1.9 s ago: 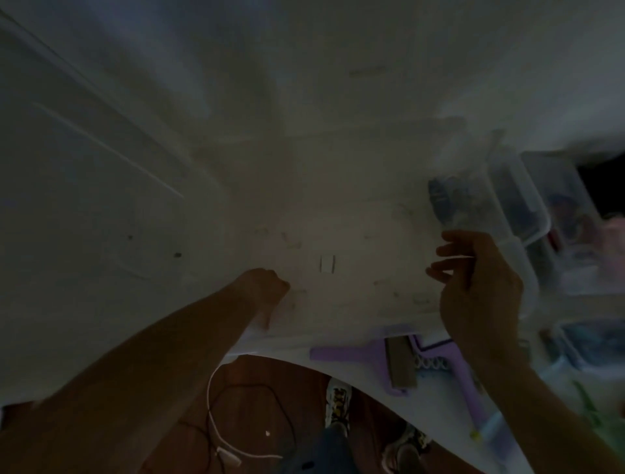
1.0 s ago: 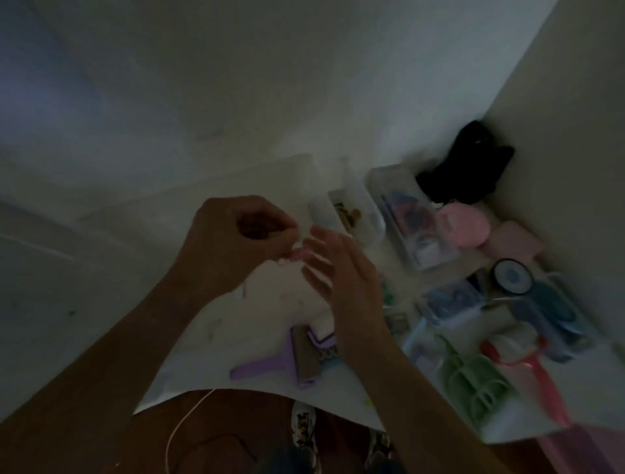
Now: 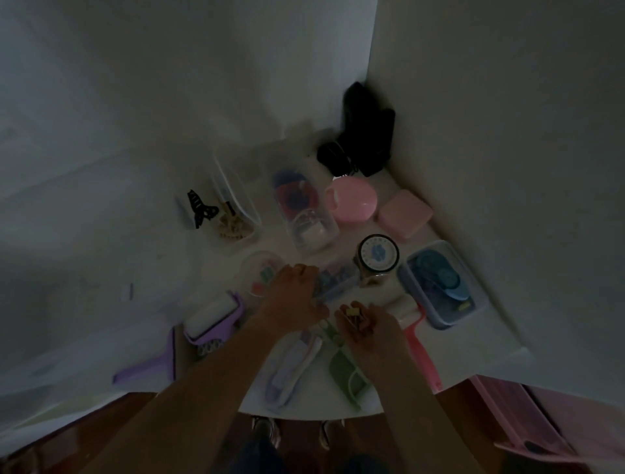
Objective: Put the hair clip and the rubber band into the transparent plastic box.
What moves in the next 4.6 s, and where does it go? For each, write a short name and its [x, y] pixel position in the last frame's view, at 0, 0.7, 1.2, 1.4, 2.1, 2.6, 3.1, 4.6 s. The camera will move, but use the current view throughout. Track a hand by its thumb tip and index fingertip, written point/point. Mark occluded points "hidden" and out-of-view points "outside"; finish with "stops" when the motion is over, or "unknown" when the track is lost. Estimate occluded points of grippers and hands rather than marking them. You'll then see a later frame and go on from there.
small clear box of blue clips: [334, 280] [340, 281] [319, 273] [302, 271] [210, 196] [256, 226] [276, 206] [335, 332]
left hand: [325, 308]/[309, 285] [332, 308]/[320, 257] [313, 305]/[300, 240] [299, 312]/[300, 225] [136, 261]/[86, 174] [208, 316]/[166, 217] [191, 266]/[159, 150] [309, 352]/[280, 298]
right hand: [364, 305]/[349, 306] [375, 302]/[368, 301] [344, 298]/[361, 259] [315, 299]/[310, 245] [273, 270]/[261, 172] [318, 346]/[316, 228] unknown

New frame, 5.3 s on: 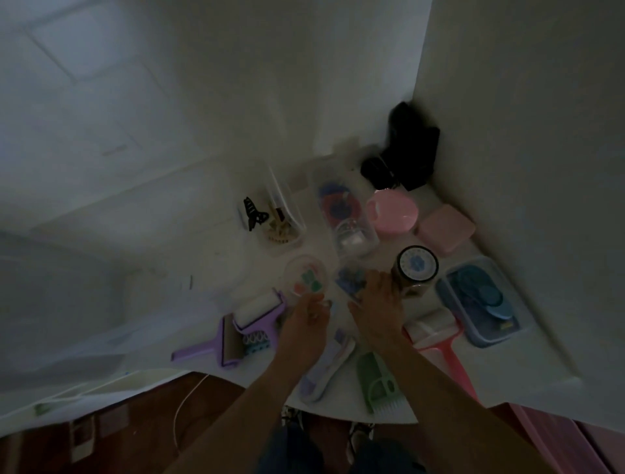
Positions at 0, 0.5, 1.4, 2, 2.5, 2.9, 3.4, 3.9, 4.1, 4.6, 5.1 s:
long clear box of cables: [342, 207] [342, 207] [342, 207] [332, 196] [337, 175] [245, 166] [62, 204] outside outside outside outside
left hand: [324, 307]/[325, 296] [294, 312]/[298, 308] [195, 297]/[197, 291] [310, 236]/[314, 227] [294, 213]/[294, 200] [197, 161]/[261, 143] [27, 227]/[96, 163] outside/[41, 193] outside/[12, 178] outside outside
right hand: [348, 312]/[368, 285] [299, 290]/[308, 278] [249, 265]/[259, 248] [329, 239]/[368, 210] [330, 207]/[374, 192] [285, 203]/[313, 110] [72, 215]/outside [58, 314]/outside [31, 335]/outside outside outside

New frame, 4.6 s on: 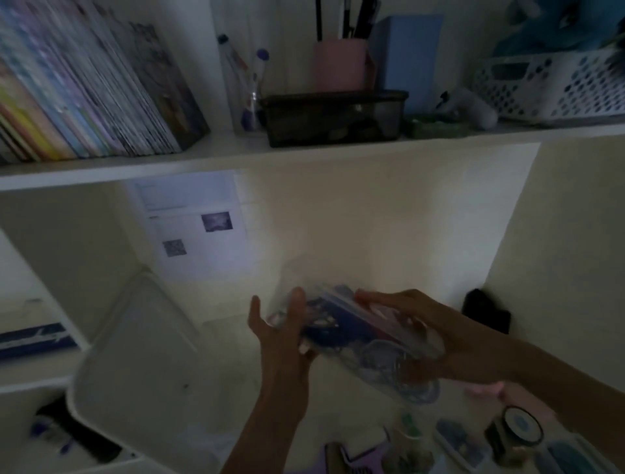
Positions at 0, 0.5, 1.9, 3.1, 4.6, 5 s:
long clear box of cables: [353, 334] [334, 335] [268, 368] [263, 371] stops
clear box with hinged lid: hidden hidden hidden [398, 364] [406, 337] [403, 340]
black butterfly claw clip: hidden hidden hidden [382, 370] [417, 340] [426, 320]
dark rectangular claw clip: hidden hidden hidden [403, 351] [385, 320] [386, 325]
tan claw clip: hidden hidden hidden [411, 356] [414, 307] [412, 318]
cream white claw clip: hidden hidden hidden hidden [389, 350] [410, 355]
left hand: [316, 297]/[287, 285] [290, 296]/[277, 294] [257, 366]/[255, 357] [417, 363]/[412, 350] [399, 372]/[373, 289] [395, 377]/[368, 291]
right hand: [397, 366]/[373, 291] [366, 371]/[345, 300] [293, 361]/[300, 363] [422, 372]/[433, 374] [425, 342]/[412, 313] [448, 309]/[437, 302]

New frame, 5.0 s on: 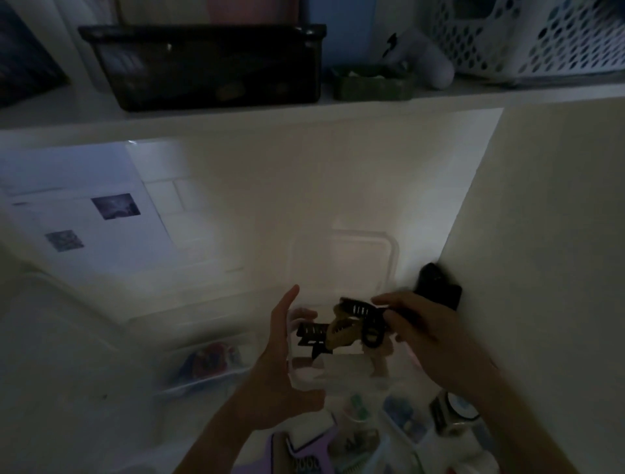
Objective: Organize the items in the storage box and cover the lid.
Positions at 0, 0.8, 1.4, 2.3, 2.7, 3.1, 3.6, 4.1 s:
clear box with hinged lid: [342, 342] [338, 354] [347, 363] [337, 370] [335, 370] stops
black butterfly claw clip: [367, 319] [330, 372] [346, 376] [335, 388] [333, 368] [312, 368] [323, 351] [318, 357]
dark rectangular claw clip: [316, 335] [317, 340] [317, 345] [316, 351] [310, 349] [302, 352] stops
tan claw clip: [345, 327] [357, 323] [355, 346] [360, 358] [348, 339] [347, 337] [344, 335] [352, 353]
cream white claw clip: [342, 368] hidden hidden [315, 405] [316, 395] [322, 392] [312, 390] [314, 391]
left hand: [325, 395]/[298, 294] [326, 403]/[291, 301] [323, 408]/[299, 306] [332, 411]/[291, 313] [322, 412]/[286, 315] [321, 414]/[285, 315] [323, 408]/[284, 313] [322, 409]/[283, 315]
right hand: [387, 313]/[375, 306] [357, 374]/[350, 370] [356, 360]/[355, 349] [360, 333]/[377, 339] [342, 380]/[344, 352] [338, 369]/[322, 357] [348, 375]/[336, 364] [384, 330]/[377, 322]

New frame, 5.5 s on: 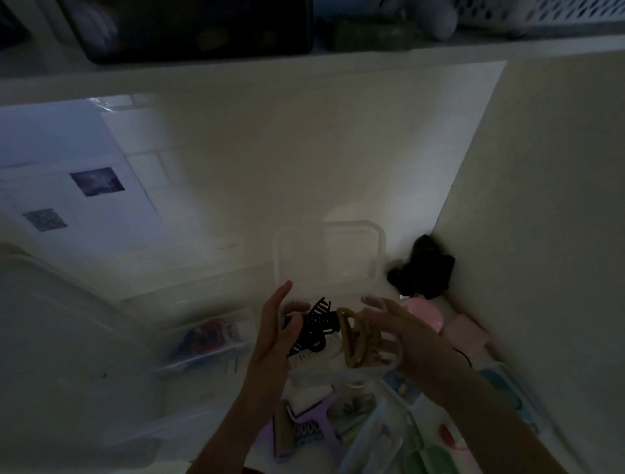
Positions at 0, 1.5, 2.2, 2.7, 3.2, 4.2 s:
clear box with hinged lid: [339, 339] [317, 335] [325, 336] [326, 338] [324, 348] [328, 346]
black butterfly claw clip: [311, 328] [292, 326] [308, 326] [303, 323] [362, 289] [371, 299]
dark rectangular claw clip: [328, 322] hidden [291, 322] [298, 327] [304, 331] [308, 332]
tan claw clip: [353, 337] [326, 332] [350, 335] [348, 340] [345, 346] [342, 352]
pinkish beige claw clip: [375, 342] [353, 332] hidden hidden [365, 347] [361, 350]
cream white claw clip: [314, 359] [299, 358] [322, 350] [314, 357] [307, 363] [341, 305]
left hand: [298, 317]/[295, 286] [283, 320]/[272, 284] [315, 333]/[282, 283] [313, 326]/[286, 282] [287, 326]/[278, 292] [285, 319]/[284, 291]
right hand: [366, 312]/[359, 298] [358, 327]/[354, 315] [355, 334]/[357, 330] [318, 361]/[294, 320] [355, 286]/[360, 280] [341, 294]/[336, 286]

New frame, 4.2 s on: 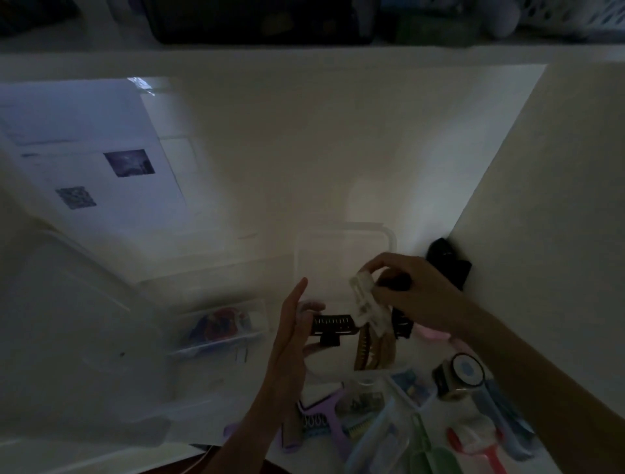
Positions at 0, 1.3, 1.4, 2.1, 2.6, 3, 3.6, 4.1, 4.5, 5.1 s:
black butterfly claw clip: [400, 298] [381, 303] [375, 320] [362, 312] [370, 337] [411, 326] [368, 344] [365, 347] [411, 292] [402, 319]
dark rectangular claw clip: [332, 326] [343, 299] [334, 316] [332, 337] [322, 354] [315, 351] [321, 353] [316, 354] [309, 349] [314, 345]
cream white claw clip: [369, 302] [342, 353] [340, 359] [342, 354] [344, 351] [341, 346] [347, 349] [343, 345] [333, 347] [338, 344]
left hand: [310, 311]/[309, 284] [323, 328]/[312, 284] [307, 307]/[312, 281] [316, 307]/[309, 282] [323, 335]/[308, 283] [320, 336]/[302, 283] [324, 339]/[312, 283] [310, 343]/[302, 286] [306, 337]/[298, 282] [314, 328]/[306, 278]
right hand: [369, 291]/[364, 283] [345, 285]/[348, 289] [338, 297]/[342, 308] [342, 317]/[336, 310] [345, 326]/[348, 314] [376, 315]/[383, 307] [338, 350]/[336, 308] [343, 349]/[339, 326] [389, 294]/[394, 275] [389, 313]/[386, 308]

